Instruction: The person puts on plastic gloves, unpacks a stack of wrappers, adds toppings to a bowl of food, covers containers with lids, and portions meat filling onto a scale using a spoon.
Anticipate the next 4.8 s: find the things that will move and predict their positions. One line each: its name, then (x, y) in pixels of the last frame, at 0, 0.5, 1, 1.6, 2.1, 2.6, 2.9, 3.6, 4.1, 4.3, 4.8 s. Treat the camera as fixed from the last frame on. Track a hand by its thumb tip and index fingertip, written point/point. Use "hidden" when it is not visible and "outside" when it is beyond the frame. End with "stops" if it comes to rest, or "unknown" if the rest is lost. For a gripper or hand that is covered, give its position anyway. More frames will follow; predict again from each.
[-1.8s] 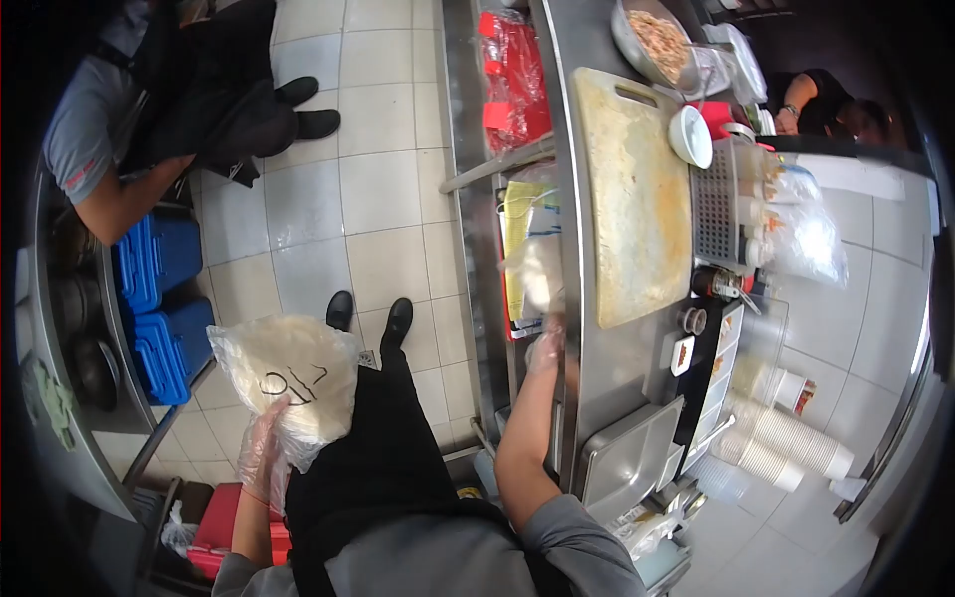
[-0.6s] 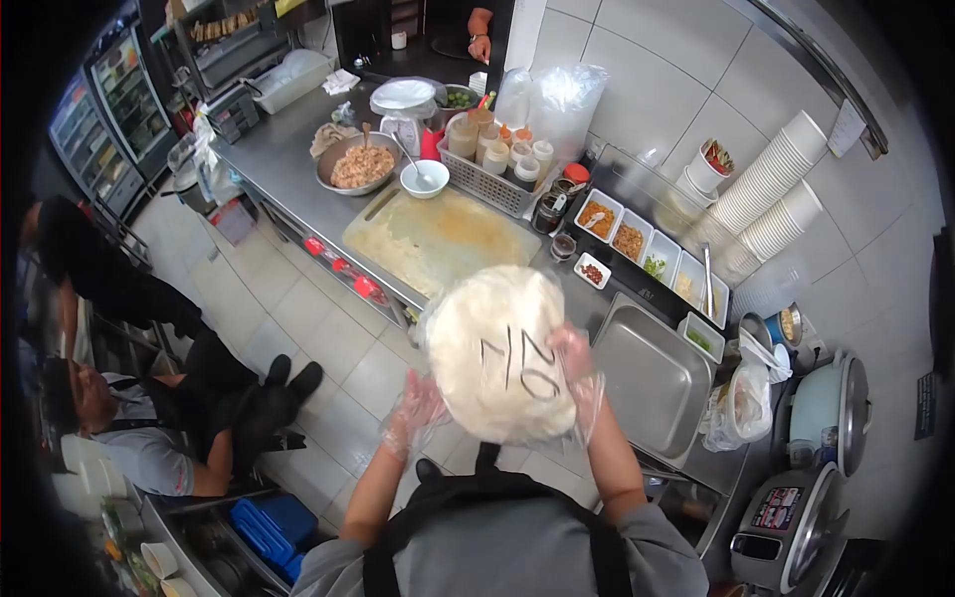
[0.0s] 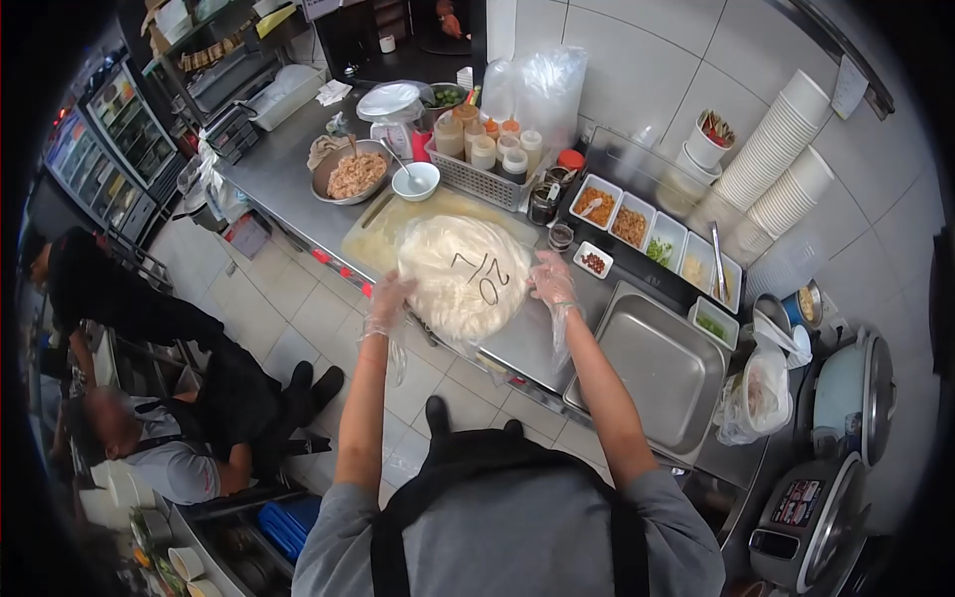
stack of round wrappers: (464, 276) (444, 269) (429, 271) (455, 265) stops
clear plastic bag marked 20/7: (467, 276) (443, 262) (432, 272) (457, 266) stops
rectangular steel tray: (657, 373) (657, 373) (657, 373) (657, 373) (657, 373) (657, 373) (657, 373) (657, 373) (659, 380) (666, 385) (674, 391)
left hand: (414, 280)/(414, 271) (431, 241)/(435, 219) (447, 318)/(453, 312) (424, 311)/(436, 303) (479, 319)/(481, 312) (486, 314)/(483, 307) (484, 306)/(484, 302) (510, 306)/(516, 292) (602, 360)/(614, 350) (614, 367)/(626, 355) (577, 340)/(586, 328)
right hand: (533, 272)/(537, 258) (459, 240)/(467, 232) (492, 236)/(479, 236) (510, 303)/(515, 295) (494, 325)/(495, 318) (488, 322)/(496, 321) (495, 318)/(500, 318) (607, 353)/(620, 340) (702, 447)/(717, 438) (711, 449)/(725, 438) (718, 443)/(733, 443)

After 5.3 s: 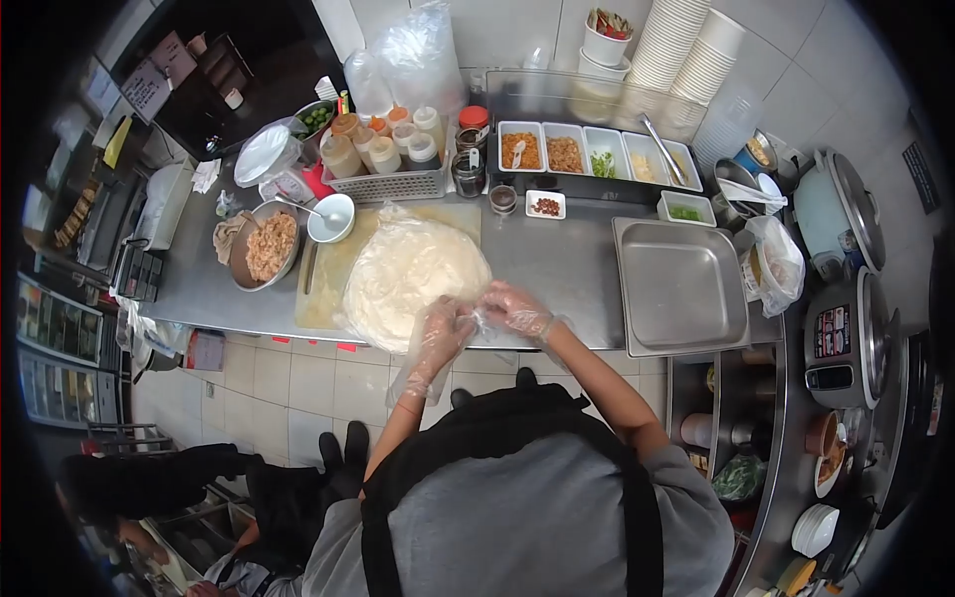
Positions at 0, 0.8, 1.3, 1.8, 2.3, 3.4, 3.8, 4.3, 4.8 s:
clear plastic bag marked 20/7: (416, 284) (415, 281) (422, 281) (419, 286) (430, 288) (411, 293) (410, 297) (413, 298) (453, 293)
left hand: (470, 328)/(468, 314) (468, 320)/(468, 310) (459, 355)/(442, 313) (469, 340)/(467, 327) (394, 309)/(411, 300) (383, 340)/(395, 338) (372, 358)/(371, 350) (385, 335)/(385, 334) (434, 240)/(431, 222)
right hand: (486, 312)/(480, 306) (506, 308)/(497, 301) (501, 276)/(503, 267) (471, 300)/(467, 278) (543, 304)/(541, 287) (465, 256)/(465, 249) (392, 304)/(382, 273) (393, 316)/(379, 279) unknown

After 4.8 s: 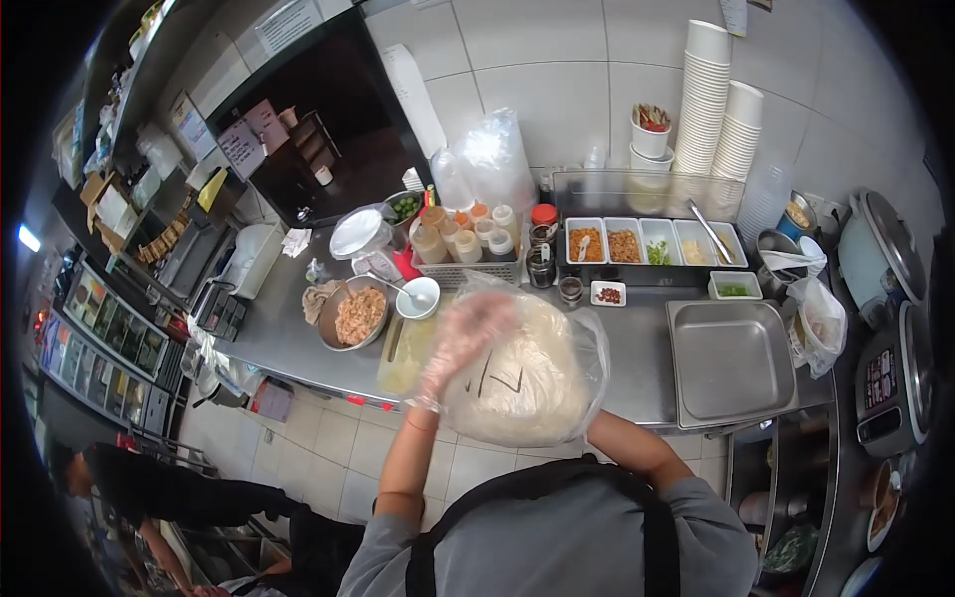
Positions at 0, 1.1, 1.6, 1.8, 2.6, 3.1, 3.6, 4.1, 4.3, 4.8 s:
clear plastic bag marked 20/7: (524, 366) (540, 368) (546, 365) (548, 364) (557, 358) (531, 352) (510, 372) (546, 349) (542, 348) (497, 336)
left hand: (511, 318)/(508, 304) (466, 273)/(472, 267) (500, 338)/(507, 336) (485, 337)/(487, 322) (509, 325)/(507, 321) (477, 312)/(480, 304) (485, 299)/(492, 294) (467, 322)/(504, 329) (489, 338)/(505, 336) (440, 361)/(451, 362)

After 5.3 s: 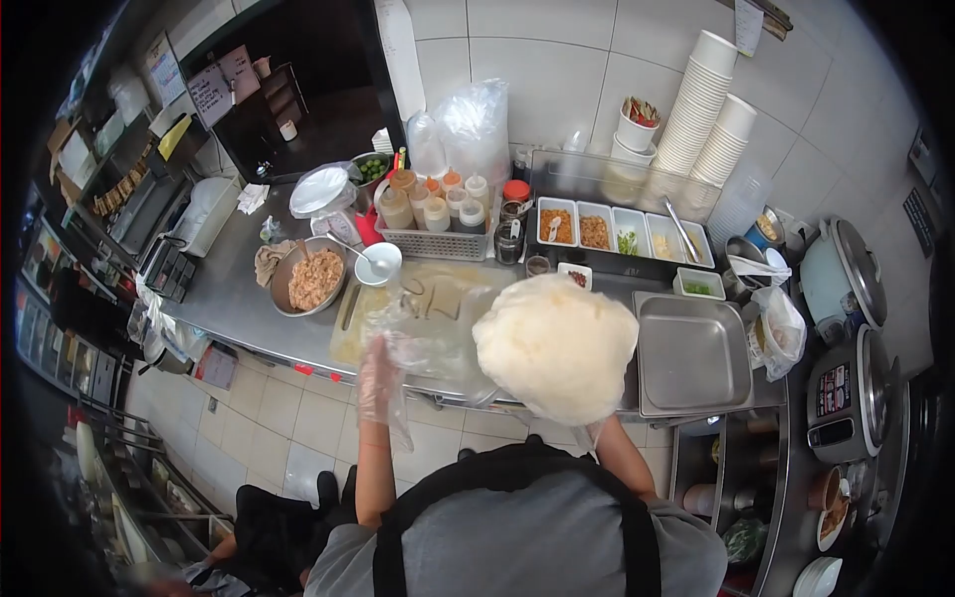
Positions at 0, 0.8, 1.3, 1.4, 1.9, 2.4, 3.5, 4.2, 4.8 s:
clear plastic bag marked 20/7: (433, 328) (596, 340) (522, 403) (521, 404) (621, 289) stops
left hand: (377, 338)/(386, 332) (577, 337)/(589, 335) (527, 332)/(552, 338) (529, 327)/(553, 336) (501, 301)/(532, 308) (522, 348)/(519, 320) (514, 374)/(514, 345) (514, 374)/(513, 345) (519, 346)/(525, 321)

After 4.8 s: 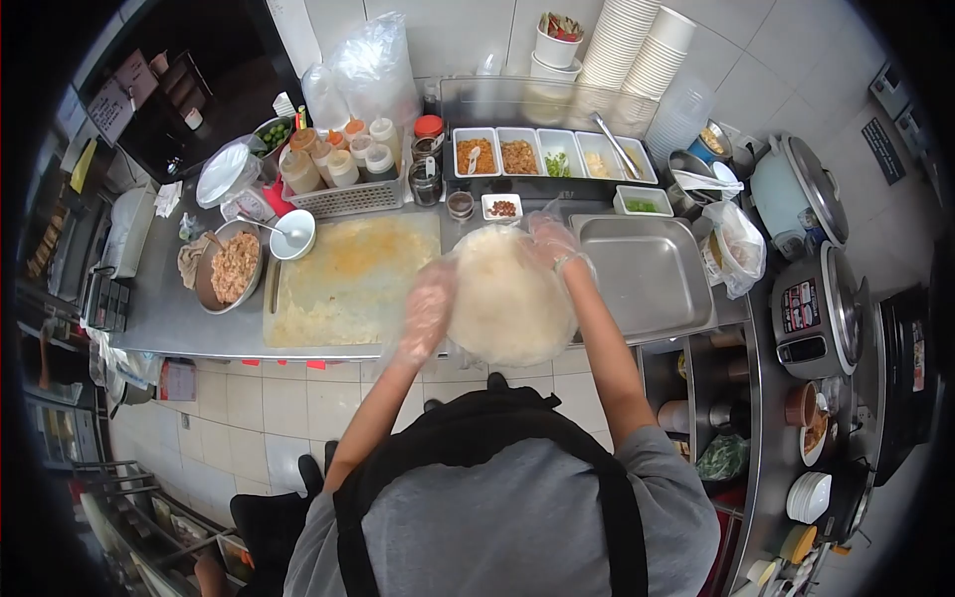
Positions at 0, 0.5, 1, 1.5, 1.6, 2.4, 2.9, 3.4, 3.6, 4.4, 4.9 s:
single thin round wrapper: hidden hidden hidden hidden hidden (522, 274) (592, 173) (437, 218) (355, 281) (345, 305) (345, 279)
left hand: (450, 293)/(452, 265) (497, 272)/(496, 245) (495, 272)/(496, 245) (418, 251)/(436, 238) (411, 276)/(438, 271) (486, 330)/(484, 310) (483, 327)/(465, 292) (365, 292)/(383, 272) (273, 302)/(320, 284) (317, 290)/(322, 271) (327, 338)/(320, 317)
right hand: (517, 238)/(530, 220) (509, 262)/(526, 235) (508, 262)/(525, 236) (497, 346)/(495, 308) (498, 357)/(497, 326) (563, 254)/(565, 256) (634, 96)/(625, 106) (411, 132)/(411, 124) (354, 177)/(358, 179) (398, 274)/(391, 252) (392, 244)/(399, 215)

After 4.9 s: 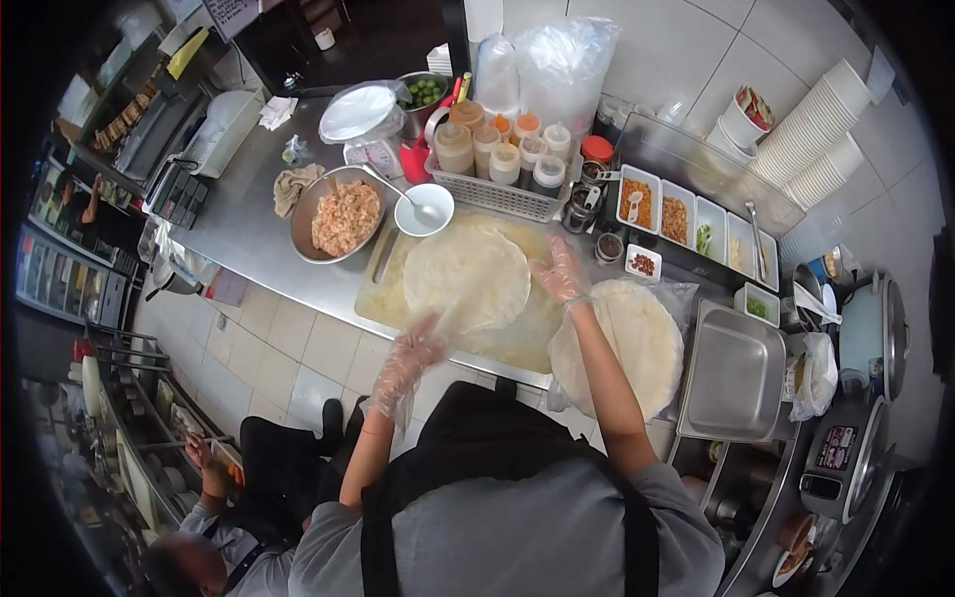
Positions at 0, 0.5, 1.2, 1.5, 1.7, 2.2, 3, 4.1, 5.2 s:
steel bowl of meat filling: (339, 215) (339, 215) (339, 215) (339, 215) (339, 215) (337, 214) (327, 221) (322, 223) (316, 222)
long metal spoon: (401, 193) (401, 193) (401, 193) (401, 193) (381, 177) (416, 182) (402, 189) (333, 167) (333, 167)
metal spoon coated with meat: (333, 187) (333, 187) (333, 187) (333, 187) (333, 187) (333, 187) (333, 187) (334, 200) (344, 224)
left hand: (442, 343)/(435, 314) (422, 315)/(425, 303) (415, 264)/(410, 266) (400, 264)/(399, 257) (397, 261)/(396, 251) (307, 249)/(298, 246) (307, 257)/(310, 250) (328, 265)/(309, 266) (271, 251)/(265, 237)
right hand: (535, 266)/(551, 238) (554, 278)/(583, 253) (547, 287)/(562, 254) (405, 202)/(405, 181) (395, 186)/(397, 171) (407, 147)/(409, 142) (384, 156)/(381, 156) (344, 206)/(348, 204) (353, 231)/(352, 228)

